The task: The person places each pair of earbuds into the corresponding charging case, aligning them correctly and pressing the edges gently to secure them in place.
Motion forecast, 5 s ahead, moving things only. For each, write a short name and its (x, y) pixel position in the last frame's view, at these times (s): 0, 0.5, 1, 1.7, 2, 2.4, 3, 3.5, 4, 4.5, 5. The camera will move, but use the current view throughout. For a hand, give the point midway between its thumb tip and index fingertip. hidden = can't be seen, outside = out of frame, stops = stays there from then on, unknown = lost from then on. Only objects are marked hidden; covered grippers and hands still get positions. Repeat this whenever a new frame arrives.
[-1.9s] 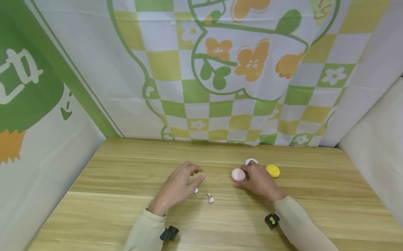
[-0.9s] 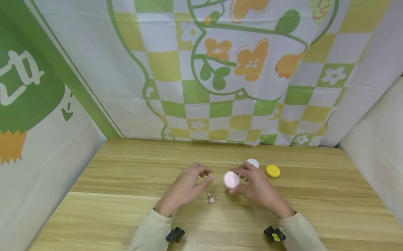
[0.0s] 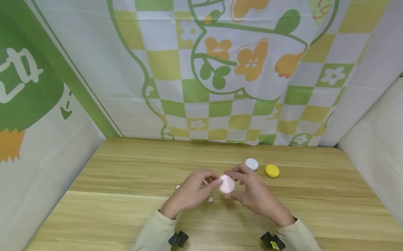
pink round charging case: (227, 184) (226, 184) (224, 176) (226, 175) (226, 175) (225, 176) (224, 178) (222, 179) (221, 179) (224, 176) (229, 172)
left hand: (216, 180) (216, 180) (215, 174) (216, 175) (215, 178) (217, 176) (217, 176) (215, 173) (212, 172) (196, 163) (184, 173)
right hand: (219, 184) (219, 183) (218, 181) (222, 180) (222, 179) (221, 179) (218, 181) (218, 182) (216, 183) (220, 180) (224, 177)

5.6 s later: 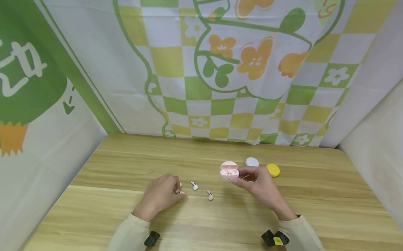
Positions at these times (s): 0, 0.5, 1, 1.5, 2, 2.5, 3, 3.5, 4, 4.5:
pink earbud: (180, 192) (181, 193) (182, 192) (188, 188) (200, 177) (208, 169) (213, 169) (214, 168) (220, 171) (222, 172)
left hand: (178, 193) (178, 196) (177, 194) (183, 187) (196, 176) (203, 169) (208, 169) (209, 168) (214, 172) (215, 173)

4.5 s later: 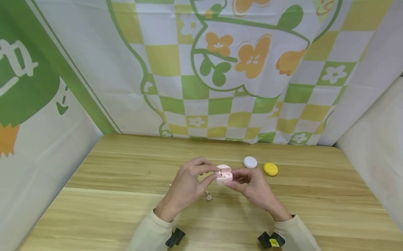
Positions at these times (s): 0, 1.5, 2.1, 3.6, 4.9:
pink round charging case: (224, 175) (226, 173) (230, 169) (229, 171) (225, 174)
pink earbud: (208, 196) (208, 196) (208, 196) (208, 190) (203, 168)
left hand: (213, 174) (207, 170) (204, 186) (204, 191) (201, 168)

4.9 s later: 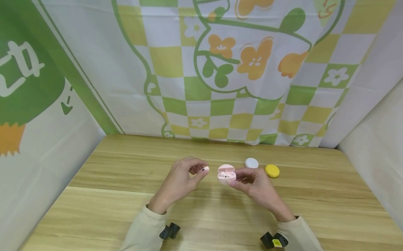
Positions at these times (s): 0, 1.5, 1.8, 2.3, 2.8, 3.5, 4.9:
pink round charging case: (227, 174) (219, 185) (219, 185) (219, 185) (220, 182) (219, 180) (222, 178)
pink earbud: (223, 174) hidden hidden hidden (215, 181) (216, 180) hidden
pink earbud: (205, 169) (222, 176) (222, 176) (223, 180) (224, 181) (224, 179) hidden
left hand: (203, 168) (218, 178) (218, 178) (216, 175) (212, 169) (209, 172) (212, 177)
right hand: (222, 178) (212, 185) (213, 185) (213, 185) (215, 184) (216, 184) (218, 180)

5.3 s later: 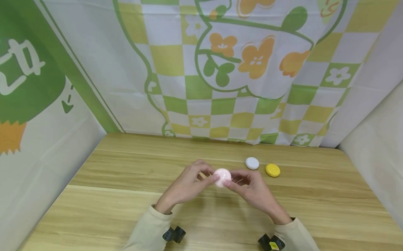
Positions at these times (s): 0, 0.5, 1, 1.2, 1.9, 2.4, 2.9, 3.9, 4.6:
pink round charging case: (222, 177) (223, 180) (222, 181) (222, 182) (224, 183) (234, 179) (268, 178) (288, 178) (287, 178)
left hand: (212, 176) (213, 178) (213, 179) (213, 179) (214, 179) (209, 171) (204, 168) (202, 169) (204, 171)
right hand: (218, 178) (216, 181) (215, 183) (215, 183) (215, 185) (226, 183) (258, 180) (280, 184) (279, 182)

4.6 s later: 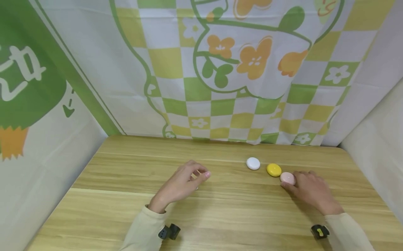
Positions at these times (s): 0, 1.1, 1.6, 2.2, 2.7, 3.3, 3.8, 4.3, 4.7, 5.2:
white round charging case: (253, 163) (253, 163) (252, 163) (252, 164) (245, 167) (234, 176) (229, 181) (228, 183) (225, 177) (227, 175)
left hand: (205, 172) (200, 166) (199, 166) (201, 168) (204, 169) (213, 168) (217, 174) (219, 178) (216, 173) (218, 172)
right hand: (280, 182) (246, 162) (245, 163) (244, 164) (238, 167) (228, 176) (222, 180) (221, 181) (221, 179) (221, 182)

